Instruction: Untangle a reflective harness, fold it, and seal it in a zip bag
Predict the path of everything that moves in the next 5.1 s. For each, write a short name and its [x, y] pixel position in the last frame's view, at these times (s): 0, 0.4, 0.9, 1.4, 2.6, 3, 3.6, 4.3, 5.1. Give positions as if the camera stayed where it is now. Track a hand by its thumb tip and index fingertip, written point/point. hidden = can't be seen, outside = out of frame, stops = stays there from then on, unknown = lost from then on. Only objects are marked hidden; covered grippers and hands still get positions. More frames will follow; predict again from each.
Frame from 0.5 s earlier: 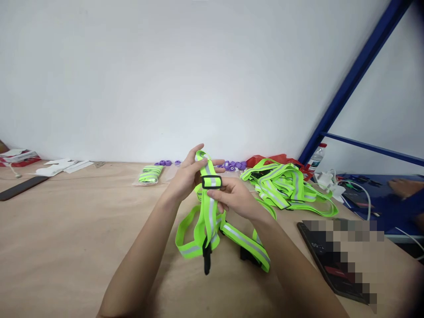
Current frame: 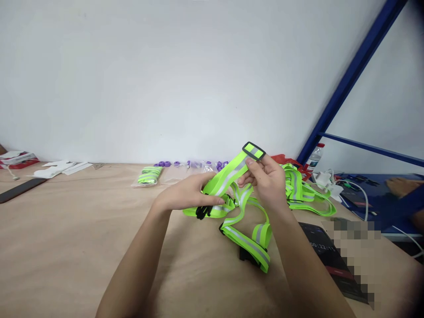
neon green reflective harness: [229, 208] [228, 209] [223, 212] [222, 213] [223, 202] [217, 202] [211, 213] [204, 214] [205, 214]
left hand: [226, 201]/[226, 189] [216, 186]/[219, 168] [191, 151]/[193, 146] [181, 143]/[182, 141] [113, 100]/[112, 94] [109, 124]/[101, 123] [120, 152]/[116, 152] [160, 242]/[165, 240] [108, 212]/[108, 211]
right hand: [245, 158]/[245, 159] [249, 156]/[250, 157] [240, 173]/[238, 178] [252, 270]/[239, 255] [388, 95]/[401, 95] [338, 144]/[352, 145] [304, 164]/[309, 162] [245, 236]/[240, 232] [291, 258]/[291, 266]

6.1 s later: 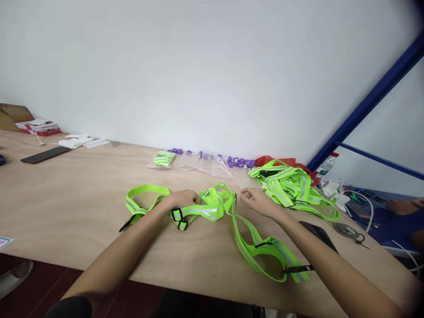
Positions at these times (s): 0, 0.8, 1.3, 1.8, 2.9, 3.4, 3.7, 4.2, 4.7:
neon green reflective harness: [213, 203] [215, 194] [230, 189] [226, 190] [225, 176] [235, 163] [233, 158] [280, 166] [260, 215]
left hand: [199, 212]/[193, 210] [202, 185]/[201, 179] [200, 159]/[197, 159] [220, 163]/[222, 157] [236, 152]/[227, 156] [241, 112]/[232, 118] [245, 96]/[234, 105] [286, 130]/[288, 116] [297, 126]/[270, 148]
right hand: [241, 196]/[241, 195] [254, 181]/[257, 180] [279, 183]/[278, 177] [283, 177]/[277, 176] [286, 183]/[274, 182] [321, 172]/[290, 160] [314, 173]/[310, 174] [330, 142]/[298, 158] [290, 134]/[283, 139]

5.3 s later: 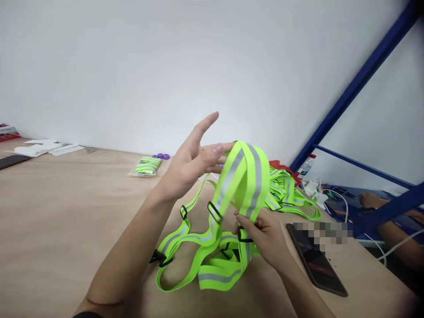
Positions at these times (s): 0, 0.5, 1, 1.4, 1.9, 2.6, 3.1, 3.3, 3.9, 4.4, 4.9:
neon green reflective harness: [222, 203] [221, 213] [209, 216] [225, 214] [280, 195] [259, 236] [282, 227] [271, 233] [231, 228] [218, 220] [217, 222]
left hand: [230, 144]/[226, 122] [236, 164]/[238, 141] [233, 171]/[245, 151] [291, 155]/[307, 114] [331, 11]/outside [343, 129]/[406, 115] [322, 45]/[391, 23] [312, 69]/[353, 39] [241, 103]/[248, 83] [218, 126]/[218, 117] [218, 157]/[218, 158]
right hand: [237, 215]/[236, 221] [260, 158]/[259, 156] [227, 199]/[229, 190] [244, 245]/[227, 215] [261, 231]/[250, 224] [239, 262]/[210, 230] [266, 304]/[222, 258] outside/[187, 294] outside outside [213, 288]/[192, 276]

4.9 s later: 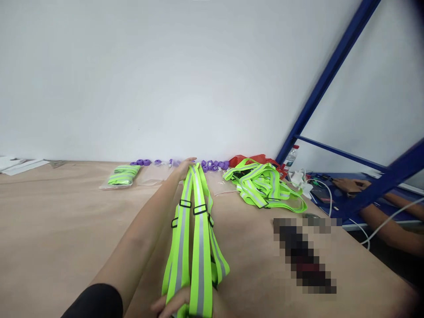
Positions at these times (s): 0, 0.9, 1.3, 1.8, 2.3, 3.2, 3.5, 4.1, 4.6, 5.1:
neon green reflective harness: [197, 231] [196, 236] [197, 234] [203, 223] [202, 226] [196, 208] [199, 203] [204, 210] [201, 219] [198, 220]
left hand: [199, 158]/[200, 159] [165, 279]/[180, 260] outside/[194, 270] [155, 287]/[178, 255] [145, 289]/[153, 261] [92, 241]/[104, 227] [177, 258]/[193, 238] [199, 217]/[200, 216] [242, 295]/[244, 260] [264, 309]/[246, 270]
right hand: outside/[156, 311] [248, 268]/[229, 251] [234, 265]/[220, 256] [246, 252]/[251, 261] [249, 295]/[248, 298] [280, 265]/[273, 247] [280, 264]/[287, 243] [319, 276]/[312, 270] [302, 292]/[282, 287] [256, 273]/[246, 258]

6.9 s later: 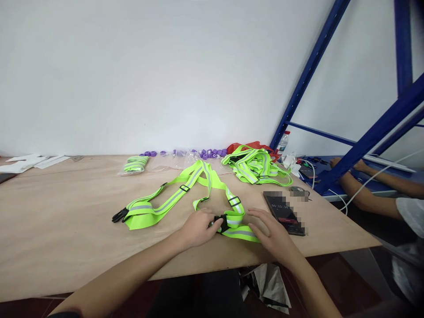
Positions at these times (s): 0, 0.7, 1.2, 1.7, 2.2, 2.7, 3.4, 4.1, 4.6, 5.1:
neon green reflective harness: [204, 187] [203, 187] [206, 189] [204, 189] [209, 186] [205, 185] [208, 185] [208, 186] [214, 186] [218, 193]
left hand: [222, 220]/[216, 230] [215, 211]/[214, 206] [205, 196]/[202, 198] [202, 186]/[203, 188] [200, 166]/[199, 171] [234, 208]/[249, 208] [236, 195]/[240, 190] [218, 200]/[203, 199] [212, 163]/[215, 169] [230, 159]/[239, 168]
right hand: [251, 223]/[246, 215] [255, 217]/[251, 211] [224, 230]/[221, 212] [259, 223]/[254, 220] [264, 233]/[259, 232] [264, 238]/[258, 240] [267, 243]/[259, 248] [268, 240]/[266, 233] [270, 237]/[268, 233] [225, 233]/[235, 207]

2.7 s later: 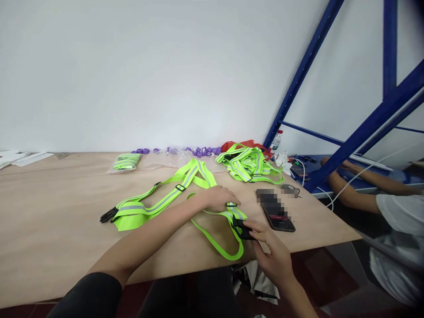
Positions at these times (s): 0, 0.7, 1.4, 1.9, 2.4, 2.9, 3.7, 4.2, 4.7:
neon green reflective harness: [199, 184] [202, 183] [202, 184] [208, 184] [211, 192] [210, 190] [213, 192] stops
left hand: [228, 207]/[242, 206] [230, 193]/[234, 188] [211, 199]/[197, 198] [206, 161]/[209, 167] [224, 157]/[233, 166] [214, 148]/[218, 152] [235, 161]/[227, 157] [211, 143]/[209, 148] [224, 146]/[219, 151]
right hand: [256, 236]/[250, 238] [259, 241]/[251, 246] [260, 237]/[258, 231] [262, 234]/[260, 231] [218, 231]/[228, 205] [243, 230]/[237, 218] [246, 233]/[250, 230] [238, 239]/[240, 231] [230, 249]/[232, 241]

